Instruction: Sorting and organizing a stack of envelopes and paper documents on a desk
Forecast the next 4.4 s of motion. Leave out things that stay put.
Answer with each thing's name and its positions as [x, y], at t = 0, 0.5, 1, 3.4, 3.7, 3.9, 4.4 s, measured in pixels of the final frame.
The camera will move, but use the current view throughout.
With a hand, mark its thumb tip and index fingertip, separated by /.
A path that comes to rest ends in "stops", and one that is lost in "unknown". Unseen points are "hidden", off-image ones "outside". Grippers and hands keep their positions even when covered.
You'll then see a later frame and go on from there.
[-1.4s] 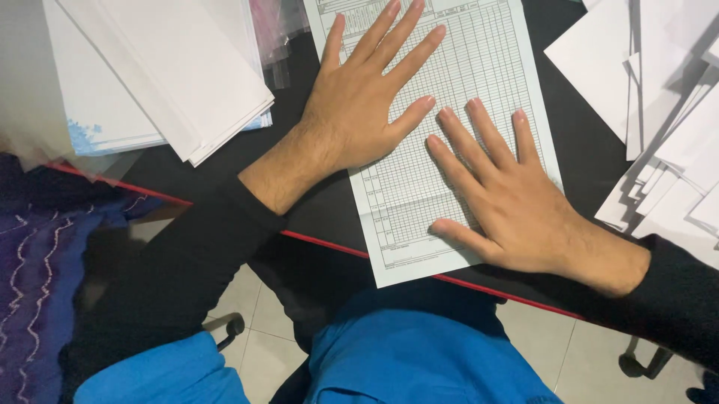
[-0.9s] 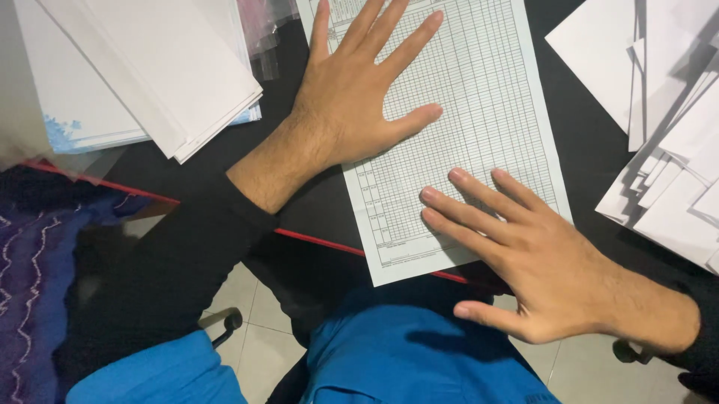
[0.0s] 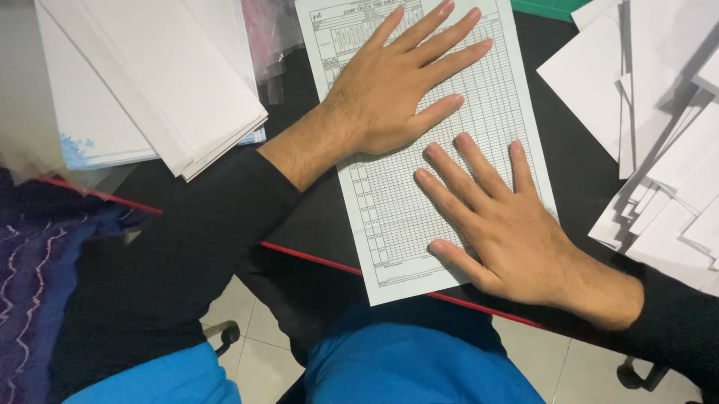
pale green printed grid form: [427, 132] [427, 132] [427, 132] hidden [446, 86] stops
left hand: [461, 98]/[489, 41] [452, 47]/outside unknown
right hand: [432, 247]/[418, 171] [445, 281]/[415, 218] [445, 283]/[416, 217] [498, 255]/[483, 207] [478, 250]/[460, 204] [470, 250]/[453, 200] [461, 269]/[450, 223]

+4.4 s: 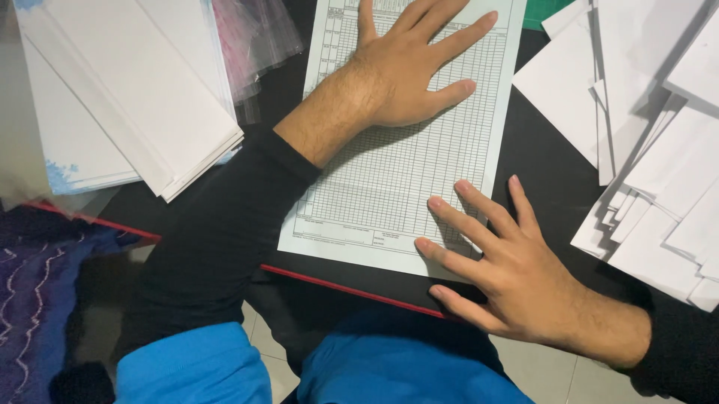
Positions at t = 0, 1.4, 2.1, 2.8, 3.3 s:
white envelope with patterned flap: hidden outside [483, 225] [437, 225] [450, 228]
left hand: [471, 82]/[490, 13] [525, 20]/outside [455, 311]/[448, 226] [398, 280]/[384, 228] [405, 276]/[394, 223]
right hand: [433, 293]/[419, 248] [537, 213]/[514, 151] [525, 239]/[493, 177] [493, 235]/[513, 188] [502, 239]/[488, 228]

